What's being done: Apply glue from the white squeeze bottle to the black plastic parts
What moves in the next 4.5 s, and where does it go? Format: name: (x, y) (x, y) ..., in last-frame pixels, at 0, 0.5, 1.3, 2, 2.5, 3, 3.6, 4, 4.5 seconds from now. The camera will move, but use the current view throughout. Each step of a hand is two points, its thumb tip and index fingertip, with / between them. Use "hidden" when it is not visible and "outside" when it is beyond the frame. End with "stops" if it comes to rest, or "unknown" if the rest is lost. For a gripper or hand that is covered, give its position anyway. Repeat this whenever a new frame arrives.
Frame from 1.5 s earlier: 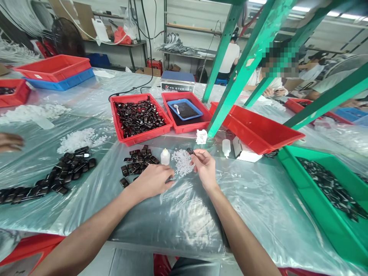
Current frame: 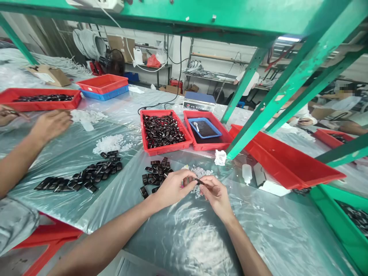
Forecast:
black plastic part: (199, 182) (173, 154) (148, 194) (211, 181) (199, 192) (208, 191) (211, 187) (217, 181) (211, 174)
white glue squeeze bottle: (184, 173) (184, 173) (184, 173) (184, 173) (184, 173) (184, 173) (184, 173) (184, 169) (182, 164)
left hand: (196, 181)/(198, 180) (169, 154)/(169, 153) (146, 195)/(152, 191) (190, 169)/(186, 175) (178, 161)/(177, 166) (179, 162)/(178, 167) (181, 162)/(179, 169) (187, 174)/(186, 165) (190, 172)/(186, 165)
right hand: (199, 183)/(200, 182) (200, 182)/(198, 182) (194, 186)/(192, 190) (212, 175)/(206, 176) (192, 187)/(193, 195) (200, 186)/(205, 195) (200, 179)/(204, 189) (222, 173)/(212, 176) (210, 175)/(207, 166)

